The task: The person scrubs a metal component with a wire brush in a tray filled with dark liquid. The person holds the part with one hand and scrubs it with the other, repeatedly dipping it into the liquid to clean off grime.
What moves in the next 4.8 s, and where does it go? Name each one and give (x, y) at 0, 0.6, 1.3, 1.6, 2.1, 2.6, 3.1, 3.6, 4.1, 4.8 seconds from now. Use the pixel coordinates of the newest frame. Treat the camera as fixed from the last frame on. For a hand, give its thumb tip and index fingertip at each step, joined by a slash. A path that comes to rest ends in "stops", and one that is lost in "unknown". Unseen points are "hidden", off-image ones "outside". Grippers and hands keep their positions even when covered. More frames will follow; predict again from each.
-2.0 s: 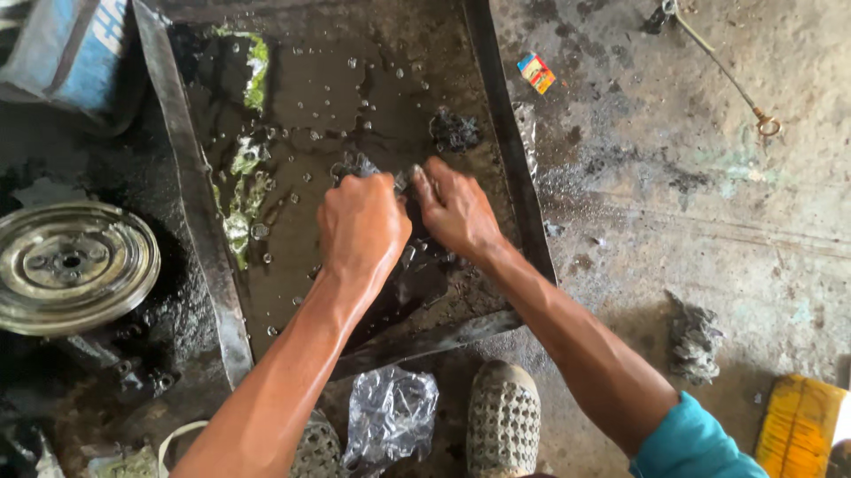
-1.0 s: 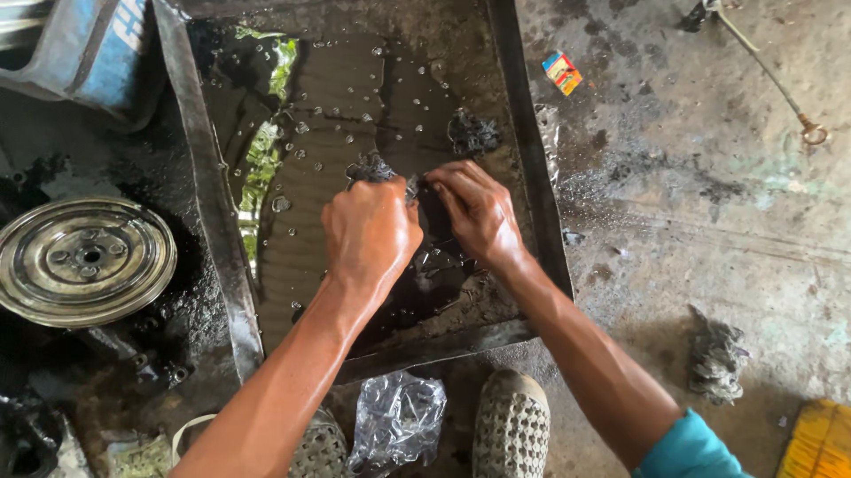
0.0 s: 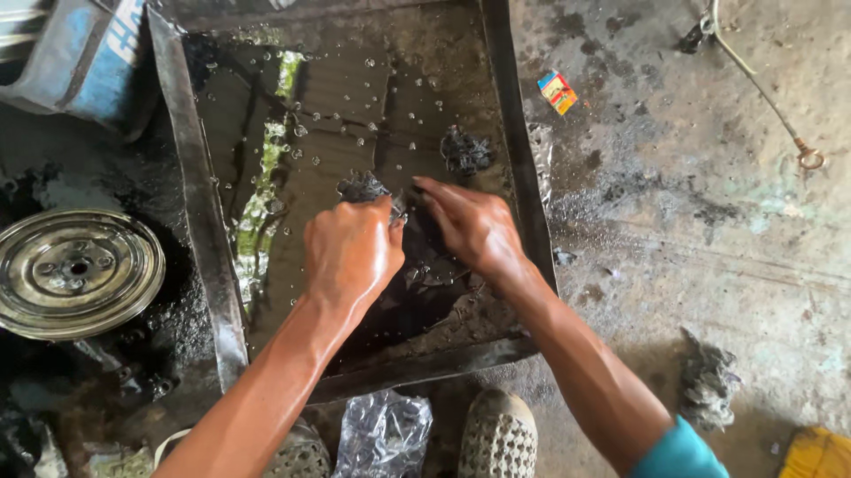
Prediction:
flat grey metal scraper blade: hidden hidden hidden hidden hidden (448, 186) (446, 177) (426, 162) (421, 177) (429, 191)
right hand: (431, 206)/(423, 181) (431, 205)/(423, 188) (423, 210)/(412, 191) (421, 220)/(413, 203) (417, 225)/(408, 208) (440, 182)/(445, 158) (429, 183)/(428, 175) (421, 184)/(430, 180) (414, 187)/(424, 180) (423, 193)/(425, 187)

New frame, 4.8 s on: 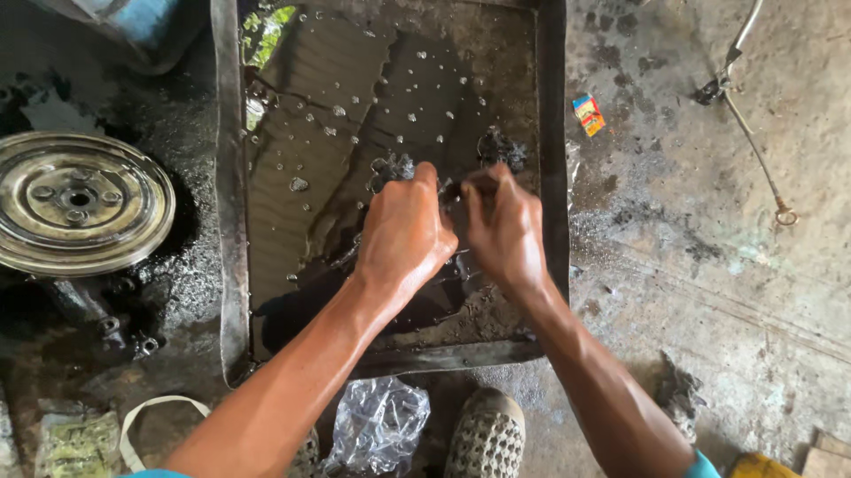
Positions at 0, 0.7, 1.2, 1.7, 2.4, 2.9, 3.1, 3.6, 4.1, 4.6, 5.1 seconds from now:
dark greasy metal component: (444, 197) (442, 199) (431, 197) (430, 199) (422, 203) (416, 204) (424, 208) (427, 205) (442, 194) stops
flat grey metal scraper blade: (476, 183) (479, 173) (467, 192) (464, 178) (464, 176) (453, 181) (458, 183) (484, 167) (482, 166) (461, 175) (492, 184)
left hand: (435, 212)/(425, 193) (436, 214)/(427, 189) (419, 227)/(432, 182) (424, 217)/(441, 181) (419, 228)/(427, 185) (412, 230)/(428, 190) (416, 232)/(429, 184) (421, 224)/(444, 188) (433, 210)/(425, 198) (423, 208)/(422, 193) (420, 210)/(428, 194)
right hand: (470, 184)/(473, 179) (468, 180)/(477, 186) (455, 203)/(462, 203) (449, 191)/(459, 198) (448, 189)/(453, 196) (439, 198)/(446, 193) (449, 191)/(461, 195) (472, 172)/(487, 167) (465, 182)/(468, 183) (446, 193)/(450, 190) (474, 191)/(475, 188)

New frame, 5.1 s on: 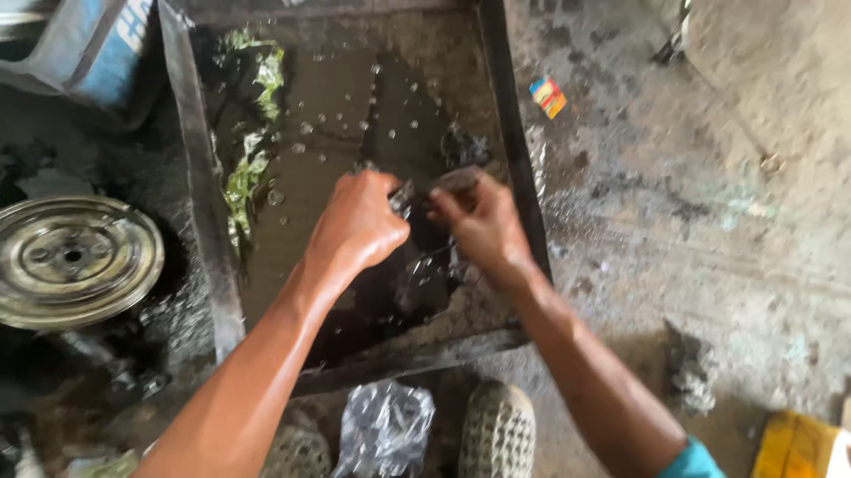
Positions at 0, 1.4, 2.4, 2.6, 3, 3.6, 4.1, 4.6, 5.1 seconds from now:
dark greasy metal component: (400, 200) (395, 209) (396, 208) (390, 205) (379, 224) (379, 225) stops
flat grey metal scraper blade: (453, 182) (427, 178) (472, 176) (452, 174) (449, 183) (418, 180) (427, 177) (439, 169) (441, 172)
left hand: (385, 218)/(393, 201) (377, 229)/(390, 201) (399, 223)/(402, 179) (396, 219)/(404, 181) (392, 246)/(382, 201) (404, 239)/(392, 195) (402, 244)/(397, 198) (407, 246)/(399, 199) (406, 239)/(400, 194)
right hand: (436, 192)/(438, 188) (410, 192)/(420, 189) (451, 195)/(459, 180) (436, 190)/(442, 185) (437, 192)/(436, 192) (410, 199)/(417, 202) (408, 194)/(413, 187) (417, 181)/(426, 180) (428, 184)/(435, 183)

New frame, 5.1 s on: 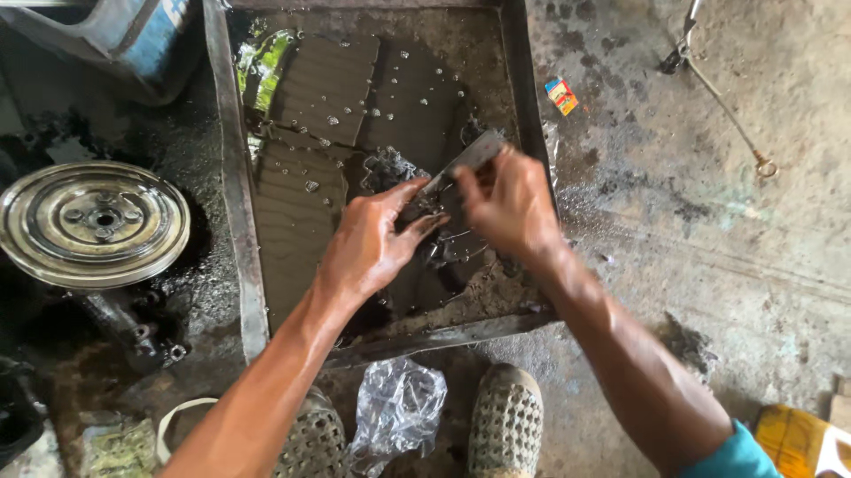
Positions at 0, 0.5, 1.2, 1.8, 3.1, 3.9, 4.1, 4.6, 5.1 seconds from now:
dark greasy metal component: (418, 208) (420, 200) (433, 192) (445, 177) (447, 182) (415, 195) (412, 195) (414, 207) (414, 207)
flat grey metal scraper blade: (472, 157) (457, 170) (469, 183) (507, 156) (495, 164) (476, 180) (478, 183) (470, 167) (473, 173)
left hand: (440, 217)/(434, 175) (439, 215)/(436, 176) (456, 208)/(447, 173) (461, 207)/(457, 149) (474, 209)/(445, 151) (416, 207)/(416, 182) (416, 205)/(418, 178) (417, 216)/(416, 183) (415, 218)/(409, 195)
right hand: (459, 168)/(465, 167) (455, 185)/(454, 182) (460, 191)/(456, 178) (492, 165)/(519, 137) (482, 176)/(503, 148) (465, 183)/(476, 176) (466, 186)/(481, 176) (454, 180)/(477, 157) (458, 182)/(482, 167)

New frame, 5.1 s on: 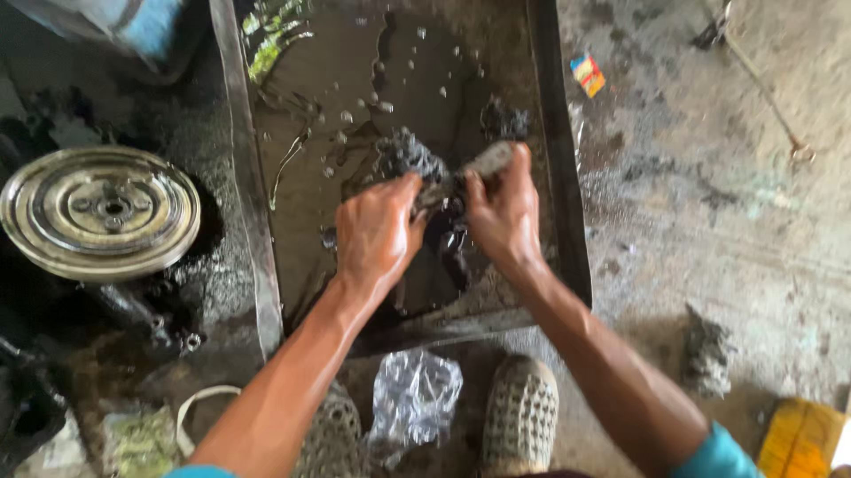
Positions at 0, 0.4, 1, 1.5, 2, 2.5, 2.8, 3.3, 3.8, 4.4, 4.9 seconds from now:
dark greasy metal component: (422, 200) (413, 198) (409, 199) (408, 199) (409, 201) (407, 205) (407, 200) (404, 204) (399, 204) (391, 206) (414, 212)
flat grey metal scraper blade: (485, 163) (476, 157) (452, 177) (457, 178) (466, 161) (471, 166) (448, 177) (440, 171) (453, 176) (463, 172) (465, 178)
left hand: (423, 212)/(416, 188) (406, 213)/(407, 185) (404, 214)/(406, 185) (399, 216)/(400, 191) (398, 211)/(399, 193) (393, 219)/(396, 202) (395, 216)/(396, 197) (395, 219)/(398, 196) (403, 218)/(404, 180) (406, 215)/(398, 190) (417, 223)/(408, 198)
right hand: (469, 173)/(495, 157) (461, 161)/(478, 152) (438, 190)/(459, 176) (446, 180)/(460, 179) (459, 163)/(471, 158) (460, 172)/(476, 168) (433, 188)/(455, 183) (427, 190)/(448, 173) (444, 182)/(458, 171) (453, 180)/(459, 174) (450, 186)/(472, 174)

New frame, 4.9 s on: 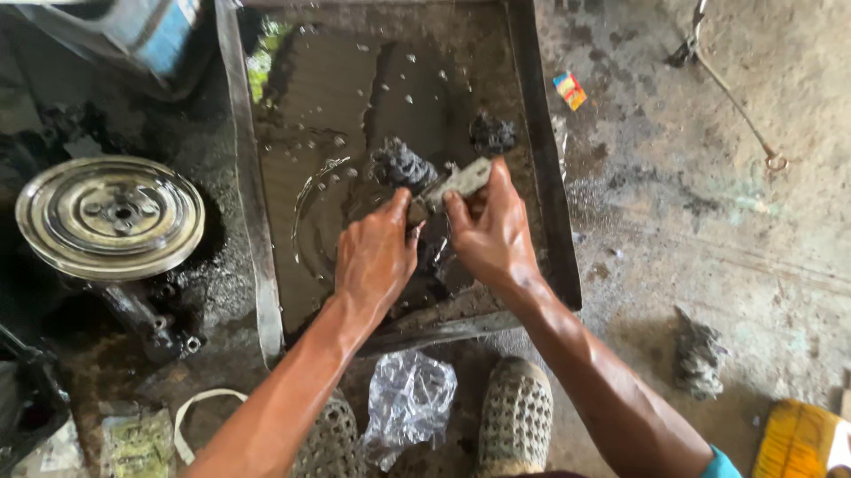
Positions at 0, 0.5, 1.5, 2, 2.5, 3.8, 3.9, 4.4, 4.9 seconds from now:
dark greasy metal component: (414, 215) (437, 188) (468, 164) (464, 165) (464, 171) (464, 177) (469, 178) (469, 170) (463, 167)
flat grey metal scraper blade: (461, 181) (485, 154) (500, 131) (497, 133) (500, 137) (494, 148) (510, 136) (505, 131) (505, 123)
left hand: (417, 226)/(408, 201) (417, 203)/(419, 176) (479, 174)/(478, 147) (481, 174)/(472, 144) (479, 177)/(472, 148) (473, 194)/(475, 162) (474, 198)/(470, 172) (474, 190)/(468, 175) (471, 186)/(464, 161)
right hand: (448, 189)/(468, 177) (474, 159)/(488, 151) (494, 145)/(499, 128) (488, 144)/(495, 130) (490, 149)/(500, 130) (491, 157)/(495, 145) (499, 133)/(504, 128) (494, 131)/(501, 125) (495, 120)/(499, 116)

